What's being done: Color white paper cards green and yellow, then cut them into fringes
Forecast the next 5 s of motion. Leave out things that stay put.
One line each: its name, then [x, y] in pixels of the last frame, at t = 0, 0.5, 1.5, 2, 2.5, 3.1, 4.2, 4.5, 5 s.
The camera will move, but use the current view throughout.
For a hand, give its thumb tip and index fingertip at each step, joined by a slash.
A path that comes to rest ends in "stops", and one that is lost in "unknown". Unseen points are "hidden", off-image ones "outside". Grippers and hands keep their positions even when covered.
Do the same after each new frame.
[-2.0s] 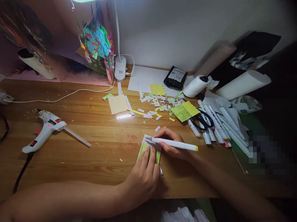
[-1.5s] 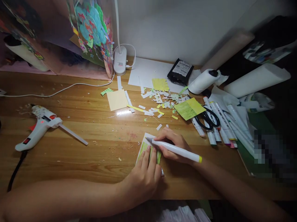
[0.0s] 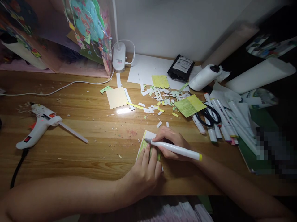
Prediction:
right hand: [158, 146]/[155, 143] [159, 146]/[156, 143] [161, 145]/[158, 143] [161, 142]/[158, 139] [161, 142]/[157, 139] [161, 140]/[157, 136] [161, 143]/[158, 140] [162, 143]/[158, 141] [160, 146]/[159, 142]

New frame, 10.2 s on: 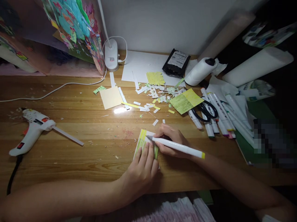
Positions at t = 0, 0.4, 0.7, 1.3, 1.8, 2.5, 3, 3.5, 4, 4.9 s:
white marker with yellow end: [175, 146] [180, 136] [172, 143] [170, 143] [171, 141] [173, 141] [172, 142] [173, 144] [171, 148] [174, 145]
right hand: [158, 140]/[158, 139] [161, 132]/[160, 124] [155, 145]/[154, 140] [155, 143]/[154, 140] [155, 140]/[154, 136] [156, 140]/[156, 136] [156, 141]/[156, 139] [155, 144]/[155, 141] [155, 147]/[154, 144] [157, 144]/[156, 140]

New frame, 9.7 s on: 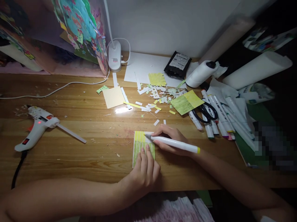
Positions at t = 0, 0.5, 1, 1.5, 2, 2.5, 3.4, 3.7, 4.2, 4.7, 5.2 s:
left hand: [155, 169]/[151, 157] [155, 170]/[151, 158] [154, 170]/[151, 158] [155, 169]/[151, 158] [154, 170]/[151, 159] [153, 171]/[151, 160] [158, 176]/[154, 163] stops
right hand: [155, 141]/[153, 136] [157, 140]/[155, 137] [157, 143]/[156, 140] [156, 144]/[155, 140] [156, 145]/[155, 141] [157, 144]/[156, 140] [155, 141]/[154, 137] [155, 141]/[153, 137] [155, 144]/[154, 140] [155, 145]/[154, 142] [156, 145]/[155, 143]

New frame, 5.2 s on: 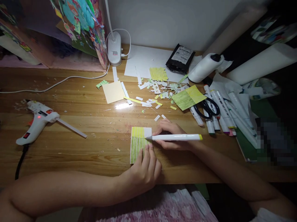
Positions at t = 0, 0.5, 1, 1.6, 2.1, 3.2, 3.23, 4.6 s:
right hand: [157, 140]/[156, 137] [157, 138]/[157, 136] [156, 137]/[155, 135] [156, 135]/[154, 131] [157, 135]/[156, 133] [157, 137]/[157, 136] [157, 138]/[158, 136] [155, 137]/[151, 132]

